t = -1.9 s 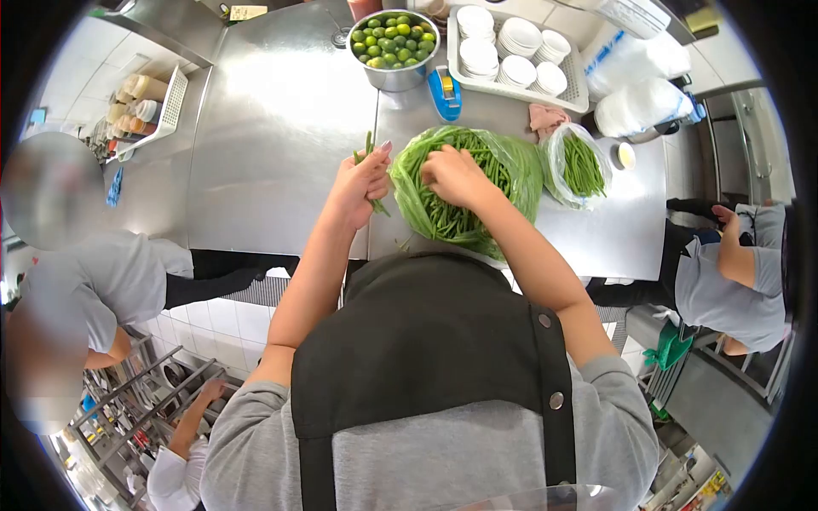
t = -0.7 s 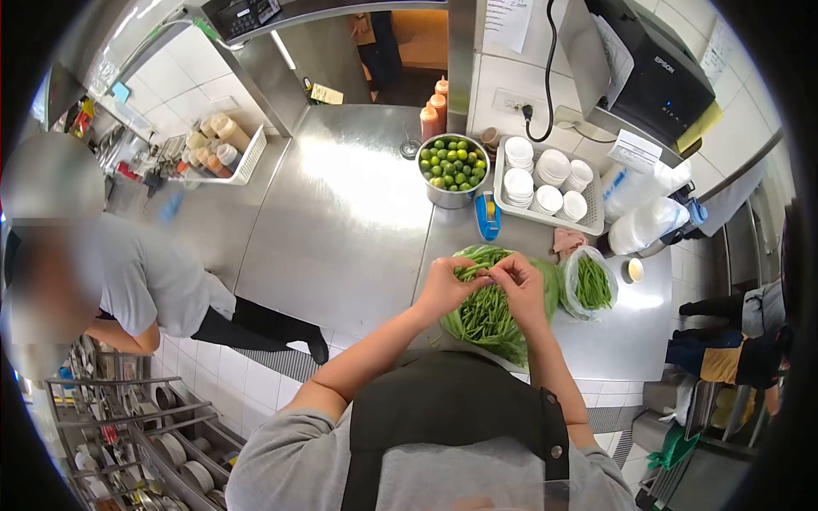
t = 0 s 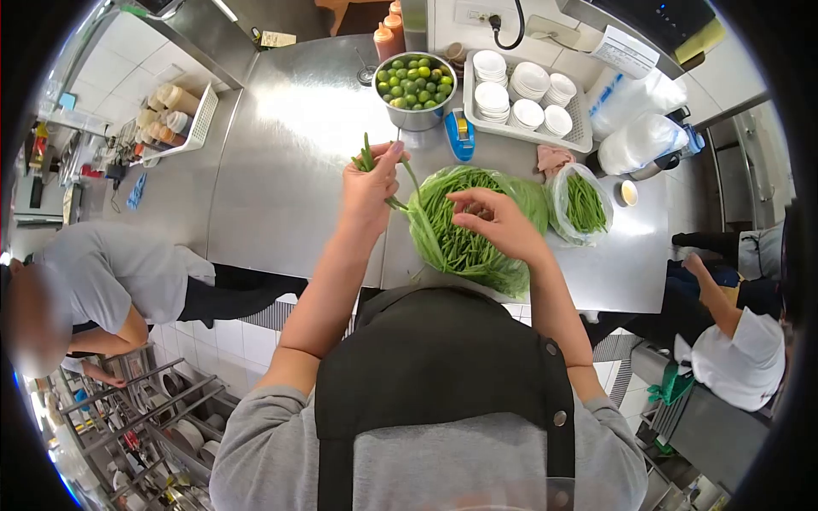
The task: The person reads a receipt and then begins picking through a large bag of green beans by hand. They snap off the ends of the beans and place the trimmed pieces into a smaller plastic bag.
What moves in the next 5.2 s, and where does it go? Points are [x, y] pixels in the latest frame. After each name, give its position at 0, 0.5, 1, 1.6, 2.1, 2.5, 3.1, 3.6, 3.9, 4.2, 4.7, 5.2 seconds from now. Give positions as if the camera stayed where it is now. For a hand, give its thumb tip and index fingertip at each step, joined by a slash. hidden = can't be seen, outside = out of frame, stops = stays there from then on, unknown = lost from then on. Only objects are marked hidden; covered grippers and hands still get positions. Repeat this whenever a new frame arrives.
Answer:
bunch of green beans: [376, 176] [364, 175] [388, 216] [433, 194] [402, 176] [379, 186] [411, 207] [428, 195] [395, 183] [395, 186] [393, 188] [396, 196]
left hand: [398, 147]/[398, 147] [372, 147]/[374, 151] [386, 193]/[386, 199] [457, 196]/[459, 197] [418, 158]/[427, 169] [380, 159]/[387, 177] [439, 200]/[439, 199] [454, 187]/[453, 185] [414, 160]/[420, 157] [411, 161]/[416, 161] [414, 165]/[418, 167] [403, 166]/[400, 185]
right hand: [458, 221]/[456, 209] [444, 188]/[449, 185] [451, 209]/[446, 204] [466, 178]/[466, 177] [442, 223]/[449, 214] [460, 185]/[456, 188] [458, 215]/[461, 215] [479, 194]/[482, 188] [464, 228]/[468, 200] [458, 199]/[459, 200] [448, 201]/[450, 198] [468, 230]/[462, 221]

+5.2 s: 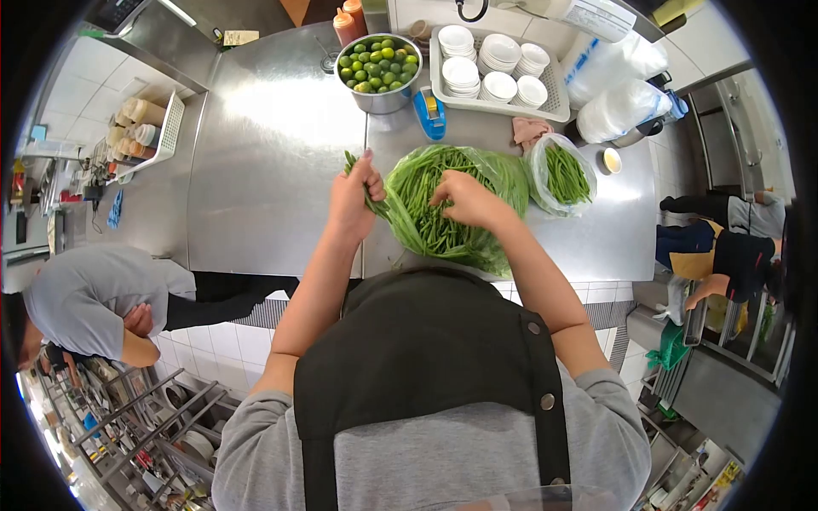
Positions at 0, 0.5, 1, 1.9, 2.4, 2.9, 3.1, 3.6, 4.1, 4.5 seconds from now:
bunch of green beans: [364, 184] [398, 193] [374, 174] [382, 197] [377, 206] [400, 195] [408, 193] [392, 190] [380, 190] [378, 190]
left hand: [369, 153]/[368, 172] [421, 193]/[416, 191] [388, 148]/[398, 151] [411, 181]/[412, 179] [369, 162]/[369, 187] [429, 193]/[428, 188] [433, 194]/[431, 187] [414, 169]/[416, 170] [392, 162]/[392, 169] [390, 164]/[390, 170]
right hand: [445, 210]/[438, 202] [430, 180]/[433, 177] [448, 194]/[451, 195] [428, 165]/[435, 169] [425, 199]/[424, 199] [444, 190]/[444, 183] [445, 185]/[447, 178] [438, 200]/[445, 201] [425, 197]/[429, 197] [424, 197]/[429, 199]

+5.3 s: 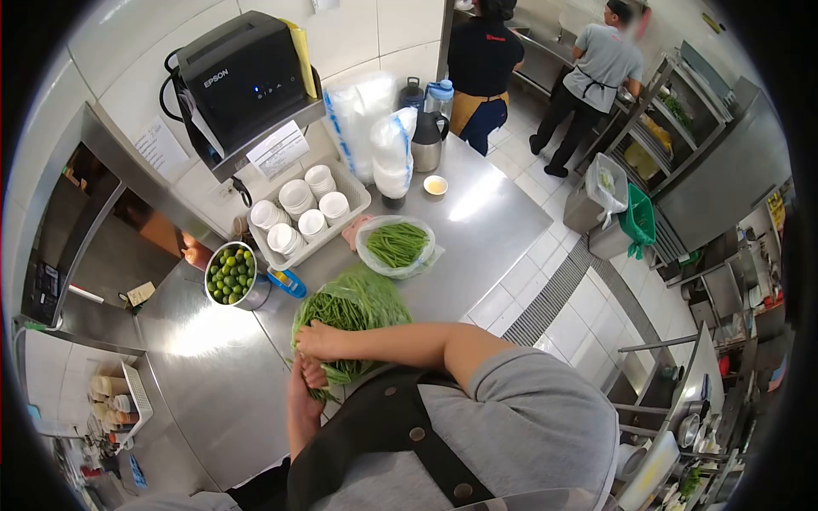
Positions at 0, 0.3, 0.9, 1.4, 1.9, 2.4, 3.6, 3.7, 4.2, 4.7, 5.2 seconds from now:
bunch of green beans: [316, 386] [318, 389] [297, 382] [305, 359] [308, 368] [290, 363] [335, 397] [332, 381] [366, 326] [390, 249] [391, 247]
left hand: [295, 354]/[304, 366] [318, 369]/[322, 363] [289, 359]/[300, 359] [324, 345]/[325, 349] [313, 343]/[321, 346] [288, 341]/[295, 339] [341, 377]/[346, 381] [347, 374]/[339, 362] [377, 348]/[346, 296] [376, 318]/[381, 311] [366, 334]/[370, 327]
right hand: [312, 356]/[308, 352] [314, 359]/[307, 355] [316, 340]/[310, 335] [308, 326]/[312, 325] [322, 321]/[324, 321] [322, 348]/[324, 345] [345, 352]/[346, 351] [339, 346]/[333, 354] [367, 301]/[361, 311] [378, 237]/[377, 233] [395, 260]/[393, 238]

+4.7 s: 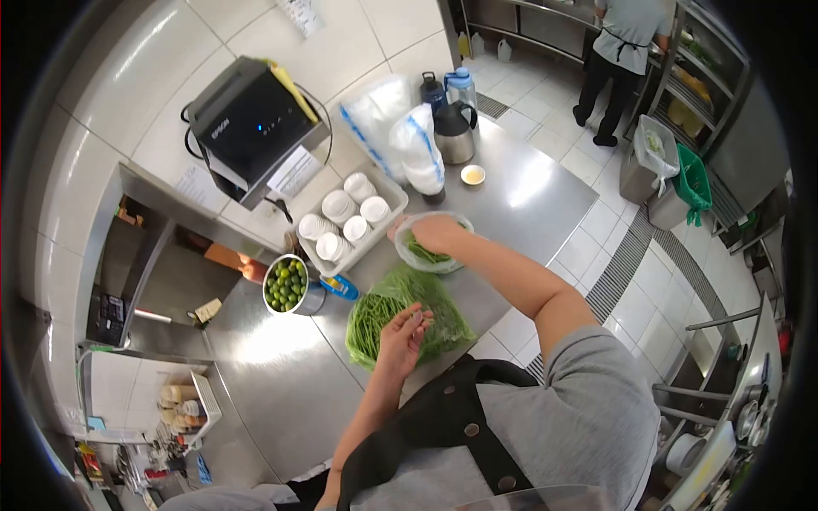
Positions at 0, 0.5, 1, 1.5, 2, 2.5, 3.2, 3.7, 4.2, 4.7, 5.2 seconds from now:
left hand: [413, 315]/[419, 307] [403, 331]/[408, 323] [461, 371]/[457, 364] [420, 266]/[413, 266] [443, 250]/[429, 247] [491, 222]/[467, 207] [549, 271]/[520, 248] [498, 268]/[485, 266] [429, 306]/[412, 297] [403, 355]/[362, 335] [520, 471]/outside
right hand: [414, 235]/[414, 232] [433, 257]/[429, 235] [478, 386]/[465, 369] [586, 277]/[577, 261] [585, 76]/[574, 53] outside [515, 48]/[506, 53] [527, 203]/[530, 203] [533, 204]/[524, 197] [482, 288]/[470, 283] [454, 343]/[447, 343]

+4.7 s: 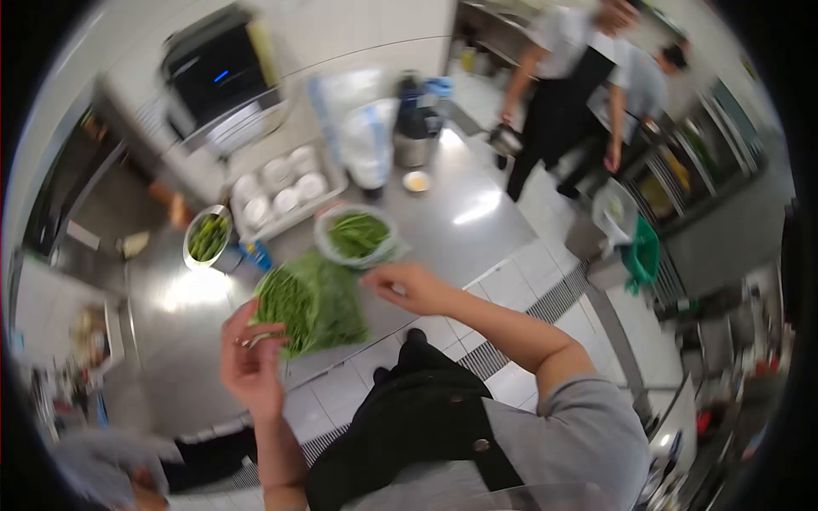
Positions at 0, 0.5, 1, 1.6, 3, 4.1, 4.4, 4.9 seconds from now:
few green beans: hidden hidden hidden hidden [230, 291] [225, 290] [254, 290] [264, 280]
left hand: [278, 335]/[245, 304] [330, 483]/[197, 510] [234, 386]/[142, 362] [264, 288]/[264, 283] [237, 280]/[235, 272] [217, 277]/[218, 278] [255, 286]/[252, 285] [275, 277]/[269, 275]
right hand: [381, 291]/[371, 284] [343, 338]/[336, 337] [317, 279]/[308, 273] [295, 270]/[292, 271] [245, 271]/[252, 278] [250, 353]/[253, 349] [290, 315]/[284, 315] [288, 312]/[287, 306]

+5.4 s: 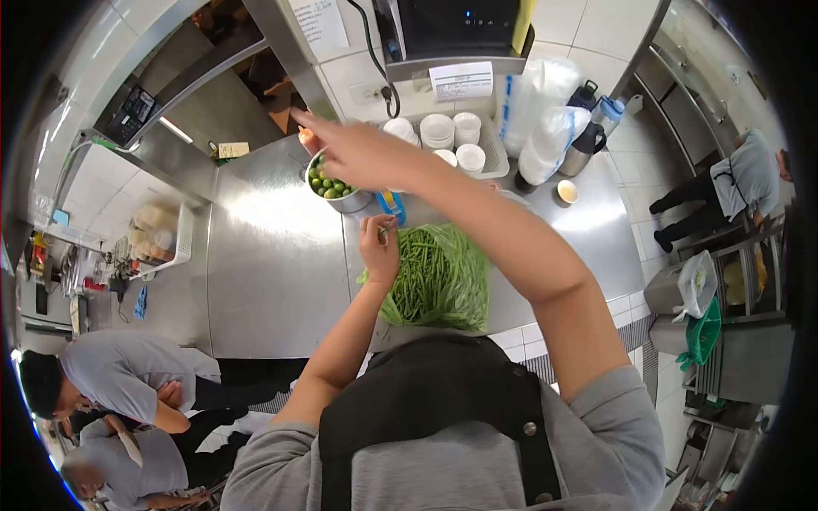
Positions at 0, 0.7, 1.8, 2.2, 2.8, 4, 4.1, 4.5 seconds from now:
few green beans: [382, 235] [326, 216] [297, 197] [313, 201] [296, 219] [330, 415] [338, 409] [370, 272]
left hand: [394, 221]/[390, 220] [333, 203]/[335, 202] [286, 167]/[280, 164] [311, 188]/[306, 184] [306, 209]/[314, 206] [376, 449]/[384, 417] [400, 418]/[423, 382] [376, 256]/[389, 251]
right hand: [328, 168]/[301, 111] [341, 183]/[337, 175] [359, 238]/[346, 214] [348, 245]/[352, 239] [406, 309]/[397, 299] [413, 278]/[408, 270] [417, 273]/[413, 264] [442, 225]/[439, 217]

